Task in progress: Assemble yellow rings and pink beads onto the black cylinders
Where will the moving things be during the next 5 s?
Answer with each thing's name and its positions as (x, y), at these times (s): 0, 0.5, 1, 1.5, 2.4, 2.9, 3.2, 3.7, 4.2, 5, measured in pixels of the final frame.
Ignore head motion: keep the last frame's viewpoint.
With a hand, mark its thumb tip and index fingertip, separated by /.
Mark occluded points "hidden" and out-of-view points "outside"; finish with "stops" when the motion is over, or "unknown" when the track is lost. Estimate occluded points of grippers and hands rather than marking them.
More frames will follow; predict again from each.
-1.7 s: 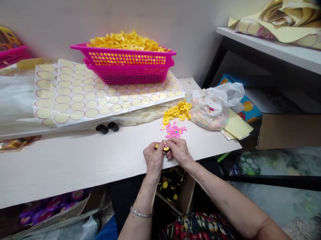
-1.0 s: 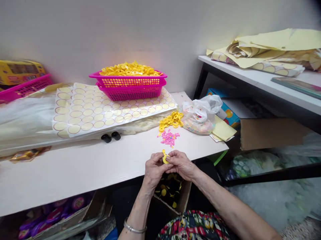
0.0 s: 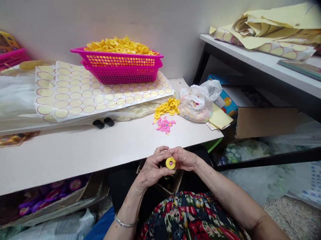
black cylinder: (170, 164) (174, 168) (167, 176) hidden hidden hidden hidden hidden hidden hidden
yellow ring with tab: (171, 163) (174, 166) (166, 177) hidden hidden hidden hidden hidden hidden hidden
black cylinder: (109, 122) (109, 122) (109, 122) (107, 121) (149, 136) stops
left hand: (174, 173)/(175, 159) (179, 174)/(181, 163) (155, 165)/(156, 152) (114, 120)/(108, 126) (153, 138)/(149, 132) (155, 139)/(152, 134) (155, 139)/(152, 133) (154, 140)/(154, 135) stops
right hand: (174, 159)/(164, 161) (175, 175)/(164, 164) (163, 184)/(160, 174) unknown

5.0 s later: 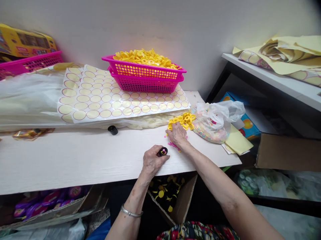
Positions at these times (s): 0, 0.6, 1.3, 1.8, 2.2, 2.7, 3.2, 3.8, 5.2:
black cylinder: (162, 152) (164, 152) (164, 152) (164, 152) (164, 153) (165, 155) (165, 154) (166, 158) (182, 191)
yellow ring with tab: hidden (180, 135) (167, 165) (166, 153) (164, 151) (165, 153) (166, 152) (166, 155) (182, 188)
left hand: (168, 156)/(166, 151) (168, 156)/(162, 146) (169, 166)/(170, 171) (159, 157)/(160, 157) (163, 147)/(164, 149) (165, 147)/(164, 147) (165, 145)/(163, 151) (173, 163)/(168, 153) (185, 194)/(186, 186)
right hand: (168, 130)/(171, 129) (182, 133)/(181, 137) (169, 173)/(168, 166) (165, 158)/(165, 155) (164, 154)/(165, 154) (165, 148)/(161, 151) (165, 148)/(164, 150) (172, 155)/(167, 153) (179, 201)/(172, 183)

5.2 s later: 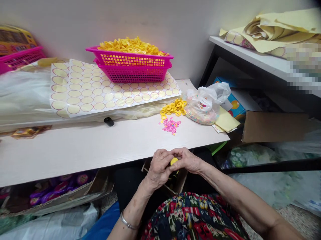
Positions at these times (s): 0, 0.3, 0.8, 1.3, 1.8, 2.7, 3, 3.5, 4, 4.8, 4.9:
black cylinder: (174, 163) (176, 169) (174, 168) (173, 168) (178, 170) hidden hidden hidden hidden hidden hidden
yellow ring with tab: (174, 161) (176, 167) (174, 166) (173, 167) (178, 167) hidden hidden hidden hidden hidden hidden
black cylinder: (109, 121) (109, 121) (109, 121) (109, 121) (109, 121) (108, 122) (146, 135) (159, 138) stops
left hand: (177, 166)/(178, 160) (181, 171)/(182, 163) (181, 173)/(180, 164) (179, 171)/(178, 163) (182, 172)/(184, 168) (116, 121)/(110, 120) (152, 137)/(147, 131) (163, 141)/(160, 136) stops
right hand: (172, 171)/(165, 159) (173, 173)/(167, 164) (174, 166)/(168, 164) (178, 176)/(168, 161) (176, 176)/(170, 166) (172, 173)/(171, 171) (179, 147)/(177, 148) (175, 135)/(174, 137) (177, 133)/(177, 135) stops

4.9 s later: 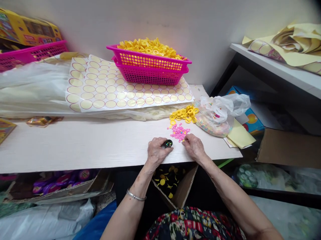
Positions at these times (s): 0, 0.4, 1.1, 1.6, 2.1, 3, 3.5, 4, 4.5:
yellow ring with tab: hidden hidden hidden hidden hidden (176, 164) (171, 153) (169, 143) (169, 143)
left hand: (171, 149)/(168, 142) (173, 149)/(168, 139) (170, 148)/(171, 143) (171, 148)/(171, 143) (171, 149)/(168, 143) (177, 162)/(177, 168) (171, 152)/(170, 153) (167, 139)/(167, 141) (170, 139)/(170, 139)
right hand: (185, 142)/(184, 142) (185, 141)/(183, 142) (172, 142)/(171, 146) (171, 143)/(169, 147) (172, 122)/(174, 122) (180, 167)/(177, 171) (169, 158)/(169, 155) (166, 147)/(167, 143) (170, 140)/(168, 138)

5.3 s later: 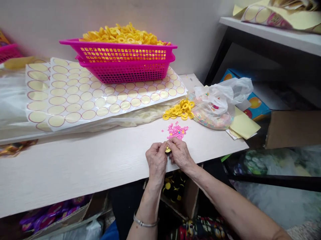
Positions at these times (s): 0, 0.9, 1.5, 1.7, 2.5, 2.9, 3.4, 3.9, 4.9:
black cylinder: (168, 151) (187, 180) hidden hidden hidden hidden hidden hidden hidden
yellow ring with tab: (168, 149) (187, 175) (200, 185) (198, 186) (179, 190) hidden hidden hidden hidden
left hand: (167, 144)/(166, 147) (192, 180)/(192, 169) (202, 191)/(204, 189) (202, 192)/(203, 185) (176, 196)/(179, 194) (177, 198)/(179, 192) (167, 148)/(165, 149) (126, 51)/(114, 49) (199, 170)/(201, 168)
right hand: (168, 143)/(168, 147) (198, 172)/(181, 167) (199, 200)/(187, 180) (196, 192)/(189, 182) (192, 163)/(189, 161) (189, 125)/(186, 127) (210, 132)/(207, 130) (214, 131)/(211, 132) (240, 171)/(243, 174)

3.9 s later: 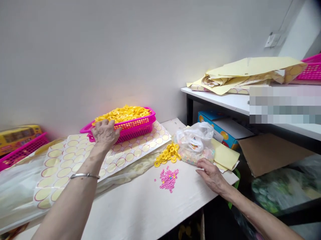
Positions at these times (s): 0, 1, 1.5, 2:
left hand: (121, 125)/(113, 124) (196, 222)/(198, 218) outside/(204, 219) outside/(192, 217)
right hand: (199, 170)/(197, 171) (250, 212)/(253, 216) (229, 188)/(230, 190) unknown

